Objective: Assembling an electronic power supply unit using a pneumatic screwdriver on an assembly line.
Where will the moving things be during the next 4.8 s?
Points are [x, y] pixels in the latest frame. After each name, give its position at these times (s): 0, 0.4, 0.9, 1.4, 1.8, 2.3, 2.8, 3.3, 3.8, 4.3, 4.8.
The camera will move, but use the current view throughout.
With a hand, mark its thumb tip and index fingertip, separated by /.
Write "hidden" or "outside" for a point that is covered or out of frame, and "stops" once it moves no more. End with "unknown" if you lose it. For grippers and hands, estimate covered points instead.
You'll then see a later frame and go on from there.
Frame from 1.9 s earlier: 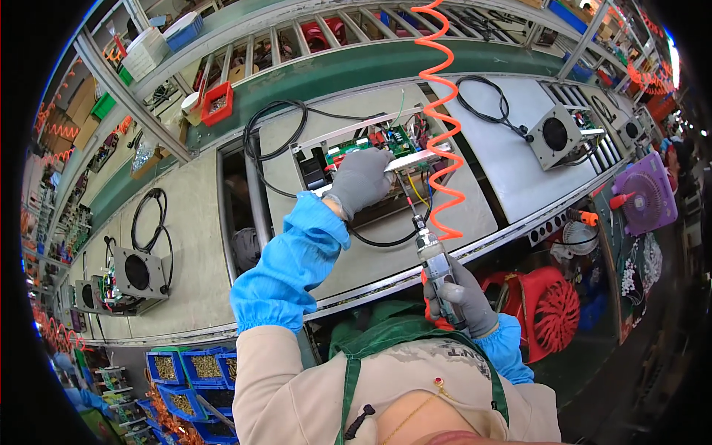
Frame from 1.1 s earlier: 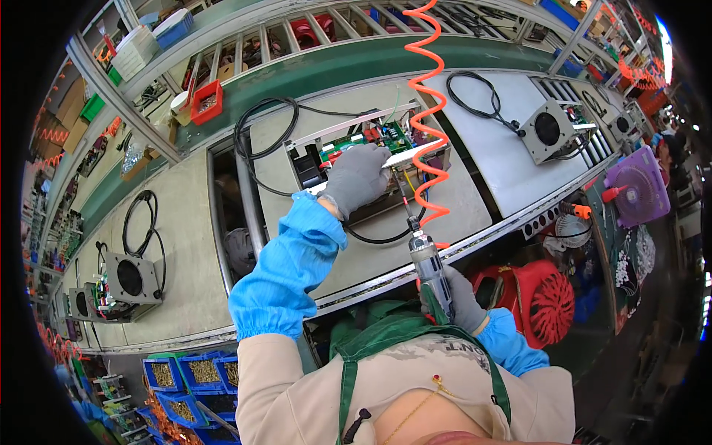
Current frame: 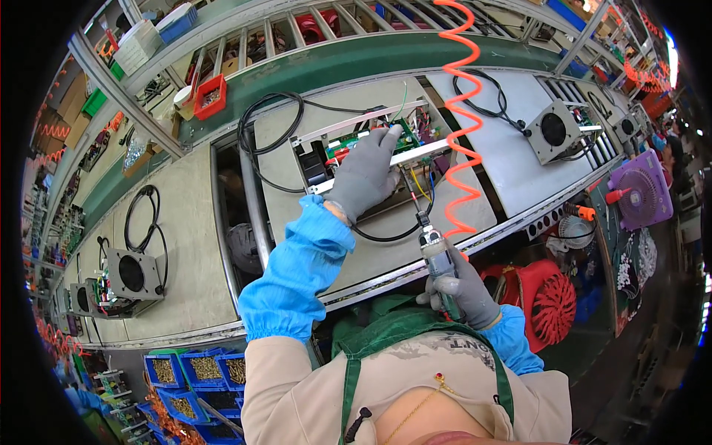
pneumatic screwdriver: [437, 258] [447, 252] [484, 235] [484, 228] [456, 281] [437, 302] [424, 309] [420, 316] [401, 324] [395, 333] [380, 333]
open-frame power supply unit: [370, 156] [373, 161] [399, 152] [389, 155] stops
left hand: [392, 171]/[395, 140] [329, 201]/[301, 164] [368, 206]/[332, 184] [244, 367]/[239, 367] [246, 363]/[241, 366] [244, 354]/[239, 352] [321, 278]/[336, 275] [321, 289]/[338, 292] [296, 317]/[314, 307] [301, 333]/[313, 323] [272, 404]/[266, 406]
right hand: [439, 284]/[433, 240] [455, 275]/[445, 230] [499, 245]/[477, 224] [504, 235]/[480, 231] [491, 285]/[453, 285] [468, 313]/[423, 288] [455, 331]/[409, 291] [448, 333]/[400, 296] [433, 340]/[382, 310] [424, 349]/[374, 320] [412, 348]/[364, 319]

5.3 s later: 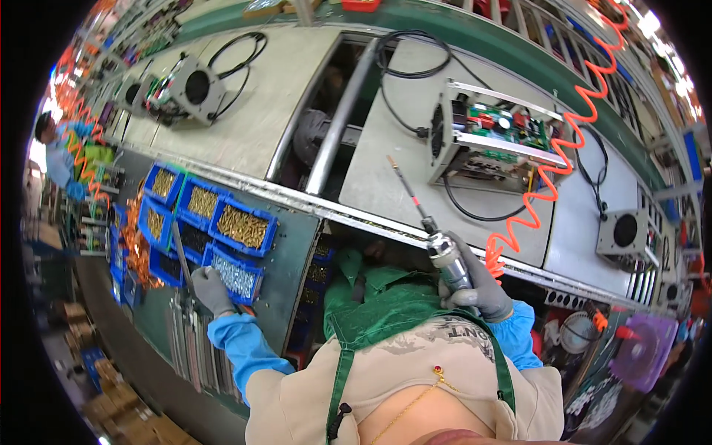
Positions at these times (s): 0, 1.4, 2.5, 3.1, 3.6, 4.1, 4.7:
pneumatic screwdriver: [447, 259] [470, 254] [463, 252] [457, 252] [463, 251] [458, 246] [462, 258]
left hand: [210, 266]/[208, 265] [476, 135]/[474, 133] [461, 148]/[465, 137] [459, 146]/[462, 134] [469, 149]/[485, 136] [460, 149]/[489, 131] [444, 244]/[475, 231]
right hand: [454, 304]/[445, 237] [462, 281]/[476, 235] [450, 282]/[476, 234] [442, 280]/[471, 233] [444, 279]/[476, 231] [441, 274]/[470, 228] [454, 294]/[480, 246]

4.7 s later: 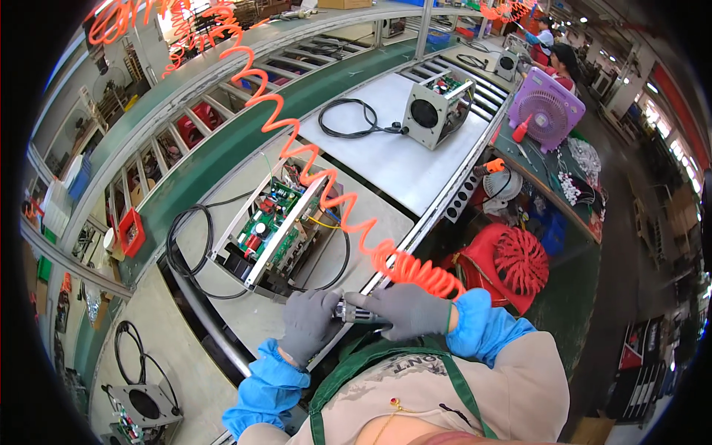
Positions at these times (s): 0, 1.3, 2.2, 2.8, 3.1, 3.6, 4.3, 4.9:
pneumatic screwdriver: [356, 313] [332, 255] [322, 190] [382, 91] [375, 92] [369, 93] [367, 70] [333, 77]
left hand: [339, 321]/[339, 291] outside outside [276, 419]/[273, 421] [313, 239]/[303, 235] [333, 205]/[322, 202] [266, 165]/[253, 164] [277, 170]/[274, 173]
right hand: [386, 330]/[351, 295] [324, 277]/[306, 256] [315, 207]/[286, 180] [391, 95]/[369, 74] [390, 77]/[363, 60] [379, 81]/[351, 67] [379, 57]/[359, 42] [332, 71]/[315, 52]

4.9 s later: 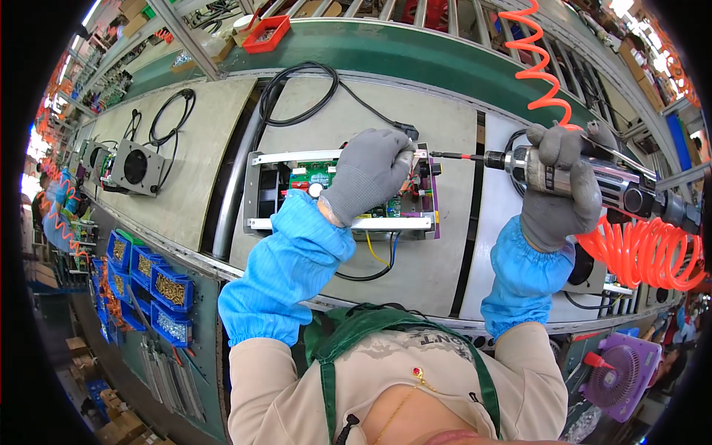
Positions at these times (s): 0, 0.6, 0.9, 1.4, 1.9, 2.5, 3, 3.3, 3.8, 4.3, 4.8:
pneumatic screwdriver: [573, 178] [552, 151] [523, 113] [545, 94] [541, 91] [530, 92] [548, 98] [525, 85] [495, 61] [521, 78] [581, 116]
left hand: [407, 154]/[404, 151] [410, 150]/[407, 146] [418, 155]/[415, 144] [427, 163]/[433, 143] [427, 164]/[435, 147] [425, 160]/[437, 147] [429, 158]/[425, 151] [428, 158]/[424, 152] [420, 159]/[420, 151] [380, 237]/[381, 218] [208, 293]/[202, 290]
right hand: [582, 171]/[597, 116] [515, 129]/[525, 73] [468, 109]/[472, 57] [516, 84]/[514, 48] [512, 86]/[505, 45] [489, 95]/[481, 36] [519, 93]/[513, 51] [487, 87]/[488, 42] [455, 75]/[445, 62] [488, 82]/[472, 52] [588, 124]/[567, 75]

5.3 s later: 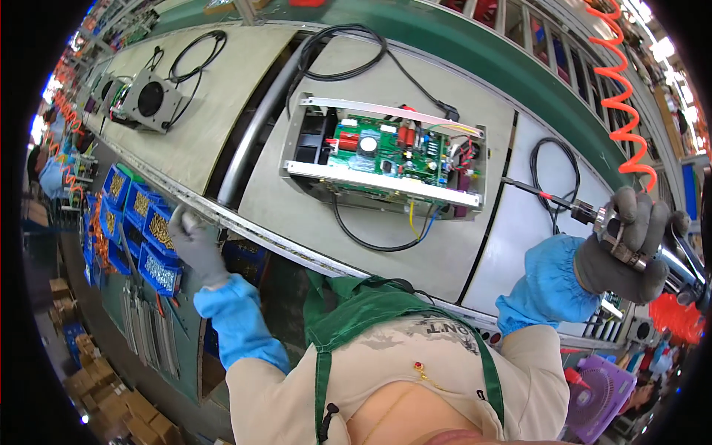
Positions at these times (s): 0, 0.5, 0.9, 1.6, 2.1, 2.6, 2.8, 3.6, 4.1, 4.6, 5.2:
pneumatic screwdriver: [640, 243] [615, 265] [608, 273] [604, 265] [528, 190] [510, 191] [509, 193] [638, 248] [623, 226] [612, 219] [616, 212]
left hand: [190, 218]/[188, 209] [444, 217]/[454, 203] [444, 222]/[454, 211] [430, 225]/[431, 220] [448, 205]/[446, 206] [443, 210]/[439, 200] [458, 187]/[463, 154] [451, 191]/[472, 182] [453, 194]/[473, 184] [456, 194]/[473, 185] [462, 212]/[484, 170]
right hand: [656, 270]/[682, 211] [628, 274]/[649, 209] [623, 279]/[642, 220] [604, 274]/[618, 212] [507, 215]/[494, 176] [487, 219]/[474, 179] [488, 222]/[474, 181] [643, 264]/[677, 194] [618, 238]/[643, 167] [598, 216]/[617, 141] [588, 207]/[606, 130]

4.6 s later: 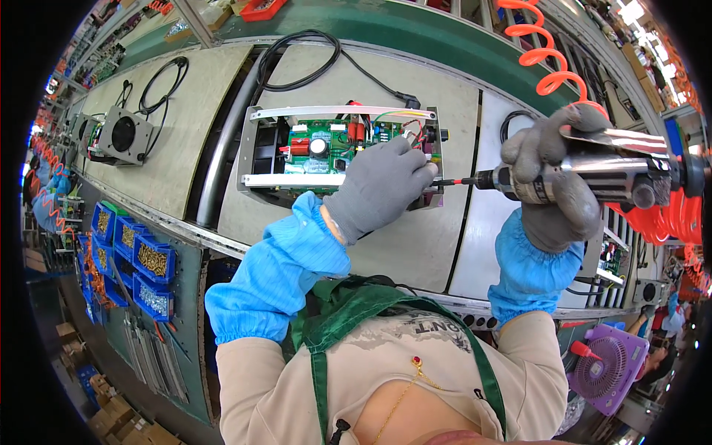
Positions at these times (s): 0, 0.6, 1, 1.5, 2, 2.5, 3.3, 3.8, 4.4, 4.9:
pneumatic screwdriver: [578, 179] [580, 170] [581, 171] [583, 174] [536, 132] [547, 138] [564, 150] [558, 136] [565, 149] [559, 151]
left hand: [415, 182]/[431, 170] [426, 200]/[444, 153] [424, 200]/[443, 154] [423, 200]/[440, 156] [423, 198]/[437, 158] [424, 193]/[439, 153] [432, 186]/[439, 172] [480, 191]/[490, 139] [492, 199]/[504, 151] [486, 199]/[507, 144]
right hand: [559, 178]/[570, 90] [544, 169]/[552, 80] [546, 173]/[554, 80] [539, 178]/[545, 88] [469, 180]/[452, 97] [476, 174]/[483, 82] [517, 147]/[534, 66] [513, 128]/[547, 81] [548, 141]/[585, 94] [605, 167]/[616, 126]

